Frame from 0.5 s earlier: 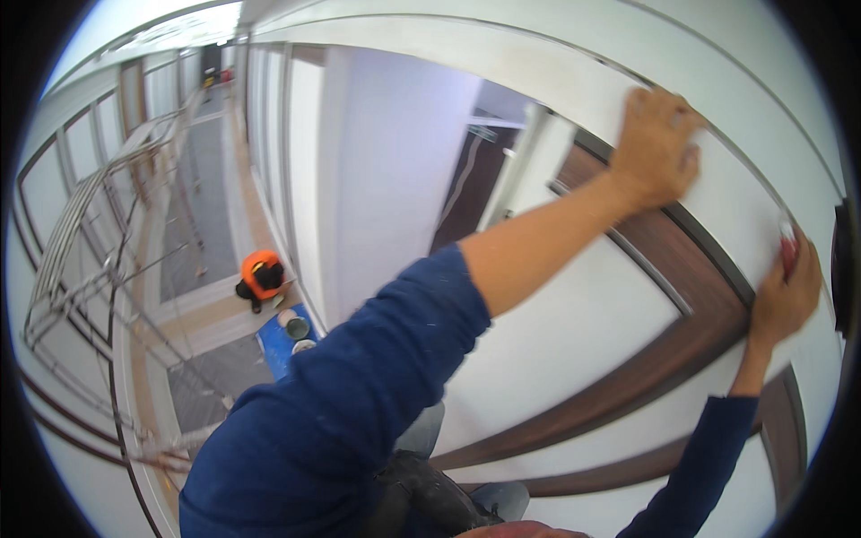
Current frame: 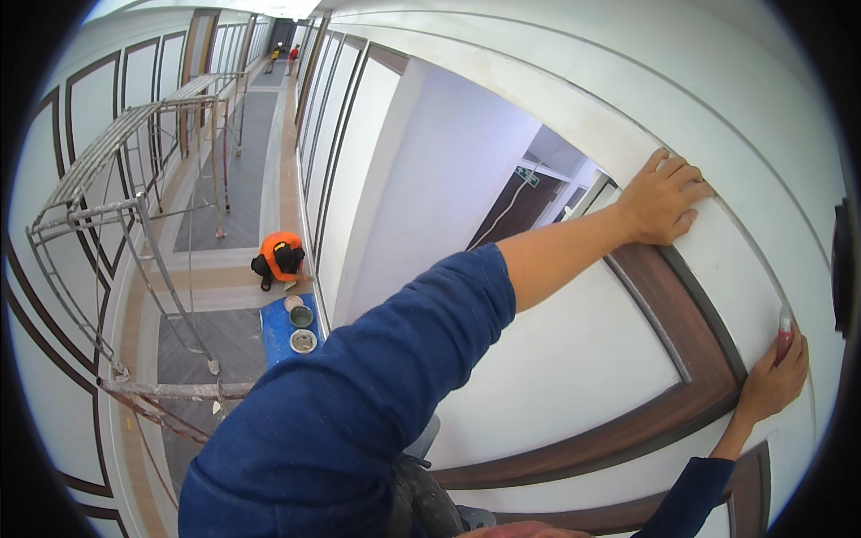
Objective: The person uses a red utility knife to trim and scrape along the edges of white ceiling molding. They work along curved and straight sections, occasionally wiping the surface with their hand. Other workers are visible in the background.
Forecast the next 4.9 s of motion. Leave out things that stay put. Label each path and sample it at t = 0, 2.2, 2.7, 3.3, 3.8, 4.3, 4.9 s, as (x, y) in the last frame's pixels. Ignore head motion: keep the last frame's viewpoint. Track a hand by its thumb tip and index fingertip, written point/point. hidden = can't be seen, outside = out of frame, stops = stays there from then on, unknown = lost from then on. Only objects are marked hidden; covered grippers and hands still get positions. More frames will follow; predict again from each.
red utility knife: (783, 339) hidden hidden (795, 404) (799, 399) (798, 404) (678, 222)
left hand: (692, 217)/(709, 193) (362, 326)/(368, 337) (471, 408)/(482, 398) (392, 405)/(388, 409) (608, 134)/(600, 119) (556, 83)/(538, 88) (532, 138)/(526, 141)

